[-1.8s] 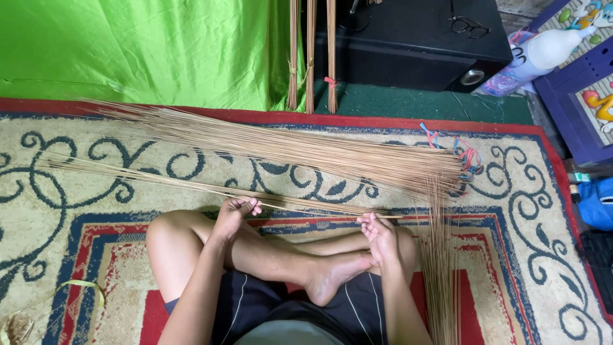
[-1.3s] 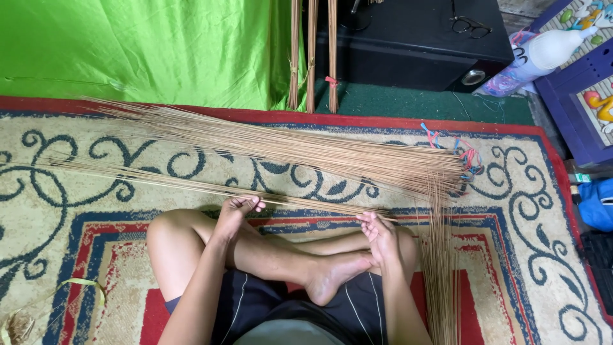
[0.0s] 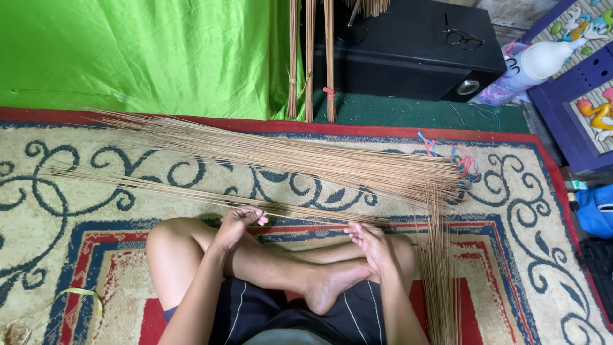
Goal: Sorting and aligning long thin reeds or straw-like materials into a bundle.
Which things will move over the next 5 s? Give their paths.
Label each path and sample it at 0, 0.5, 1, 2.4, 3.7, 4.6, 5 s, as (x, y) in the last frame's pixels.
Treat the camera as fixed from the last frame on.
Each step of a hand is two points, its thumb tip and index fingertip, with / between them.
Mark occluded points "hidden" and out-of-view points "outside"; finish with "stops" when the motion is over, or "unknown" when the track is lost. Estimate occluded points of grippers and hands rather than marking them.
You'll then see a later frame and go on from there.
single thin reed: (218, 204) (218, 203) (220, 204) (240, 180) (228, 205) (259, 210) (260, 208)
left hand: (263, 212)/(266, 214) (258, 211)/(263, 214) (257, 211)/(261, 213) (251, 202)/(254, 212) (259, 207)/(263, 213) (258, 209)/(261, 211) (250, 205)/(257, 204)
right hand: (358, 224)/(349, 222) (368, 222)/(359, 219) (364, 223)/(358, 222) (354, 235)/(353, 229) (376, 222)/(366, 220) (365, 225)/(357, 224) (361, 223)/(351, 220)

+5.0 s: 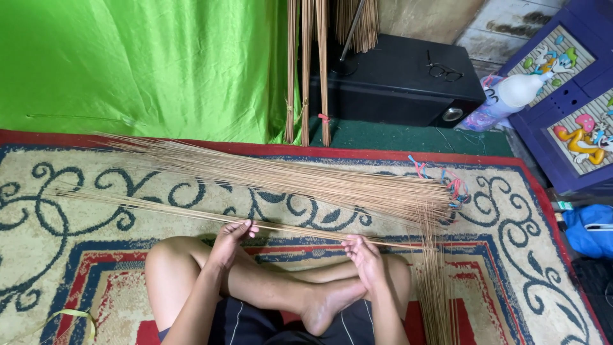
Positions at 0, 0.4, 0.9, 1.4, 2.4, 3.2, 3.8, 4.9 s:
single thin reed: (259, 226) (266, 229) (284, 237) (292, 237) (308, 237) (314, 237) (321, 239) (294, 230)
left hand: (250, 223)/(256, 222) (259, 227)/(264, 229) (269, 231)/(273, 232) (266, 230)/(271, 230) (261, 225)/(266, 227) (255, 224)/(263, 226) (270, 228)/(276, 232) (251, 222)/(261, 225)
right hand: (357, 241)/(348, 238) (352, 239)/(345, 237) (340, 240)/(332, 238) (345, 241)/(338, 238) (344, 240)/(337, 237) (351, 238)/(344, 237) stops

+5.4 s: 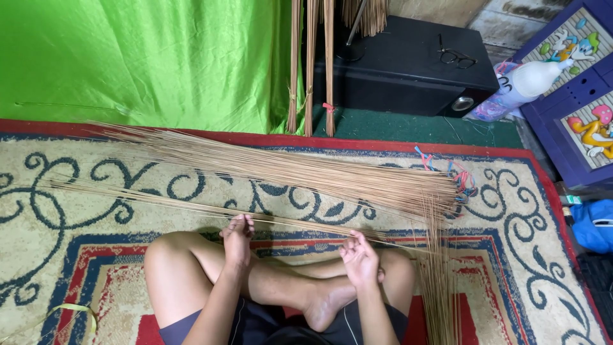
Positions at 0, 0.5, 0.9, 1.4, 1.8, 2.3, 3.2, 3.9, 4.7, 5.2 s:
single thin reed: (302, 226) (325, 228) (307, 225) (287, 225) (262, 218) (272, 222) (237, 221) (226, 222) (229, 213) (237, 213)
left hand: (242, 215)/(248, 217) (243, 214)/(250, 218) (245, 214)/(254, 217) (260, 216)/(264, 219) (257, 211)/(258, 217) (250, 214)/(254, 216) (260, 224)/(265, 226) (264, 225)/(266, 225) (247, 212)/(251, 214) (252, 207)/(242, 211)
right hand: (361, 236)/(354, 232) (374, 233)/(366, 230) (375, 230)/(365, 227) (368, 231)/(360, 229) (374, 231)/(365, 231) (377, 228)/(363, 227) (363, 231)/(349, 229) (377, 228)/(363, 230) (384, 225)/(378, 226) (382, 234)/(378, 229)

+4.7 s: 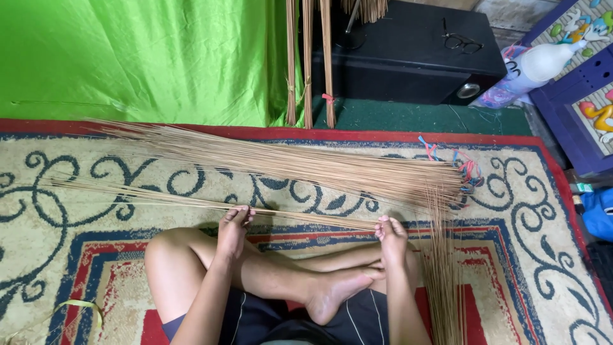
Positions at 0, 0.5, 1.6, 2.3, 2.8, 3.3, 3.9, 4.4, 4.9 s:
single thin reed: hidden hidden hidden (292, 186) (289, 188) (275, 192) (268, 218) (277, 218) (267, 220)
left hand: (246, 207)/(250, 208) (252, 201)/(243, 206) (272, 193)/(271, 191) (269, 190)/(267, 187) (270, 188)/(249, 187) (266, 190)/(263, 184) (265, 213)/(271, 213) stops
right hand: (386, 217)/(380, 218) (384, 226)/(380, 221) (374, 210)/(374, 200) (368, 211)/(370, 204) (359, 210)/(359, 203) (323, 207)/(317, 204) (339, 230)/(333, 220) (379, 224)/(369, 219) (371, 228)/(362, 225)

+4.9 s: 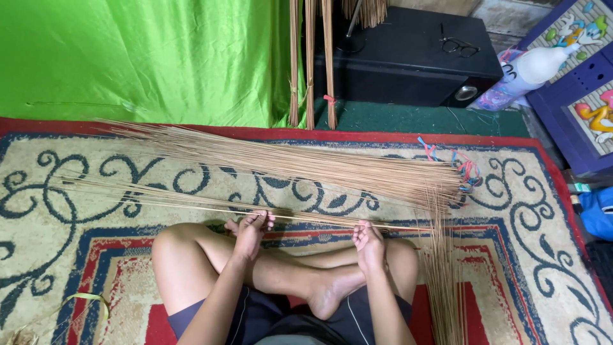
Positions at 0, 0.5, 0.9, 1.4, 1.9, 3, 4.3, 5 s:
single thin reed: (268, 216) (267, 218) (270, 215) (272, 214) (273, 214) (279, 215) (292, 217) (281, 214)
right hand: (369, 223)/(360, 221) (365, 222)/(358, 220) (362, 221)/(355, 218) (358, 222)/(353, 218) (359, 224)/(352, 220) (352, 224)/(347, 221) (360, 221)/(354, 220) (357, 224)/(351, 222)

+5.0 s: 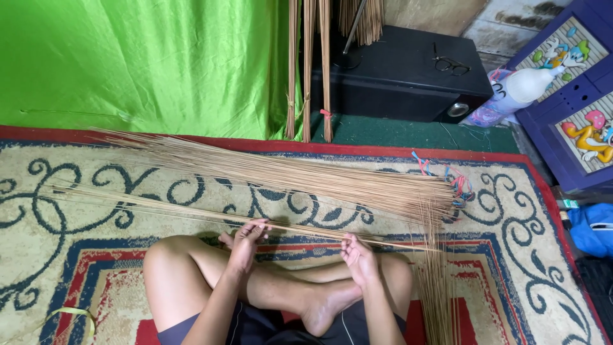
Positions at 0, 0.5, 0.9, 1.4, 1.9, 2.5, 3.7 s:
single thin reed: (278, 227) (283, 232) (295, 232) (304, 231) (323, 235) (347, 237) (299, 228)
left hand: (263, 226)/(266, 224) (268, 227)/(272, 227) (275, 228)/(279, 228) (267, 224)/(271, 225) (271, 227)/(275, 227) (259, 222)/(267, 224) (253, 220)/(255, 220)
right hand: (353, 238)/(347, 236) (354, 236)/(347, 234) (355, 235)/(348, 233) (362, 235)/(359, 232) (353, 234)/(347, 233) (368, 233)/(355, 233) (365, 236)/(361, 231)

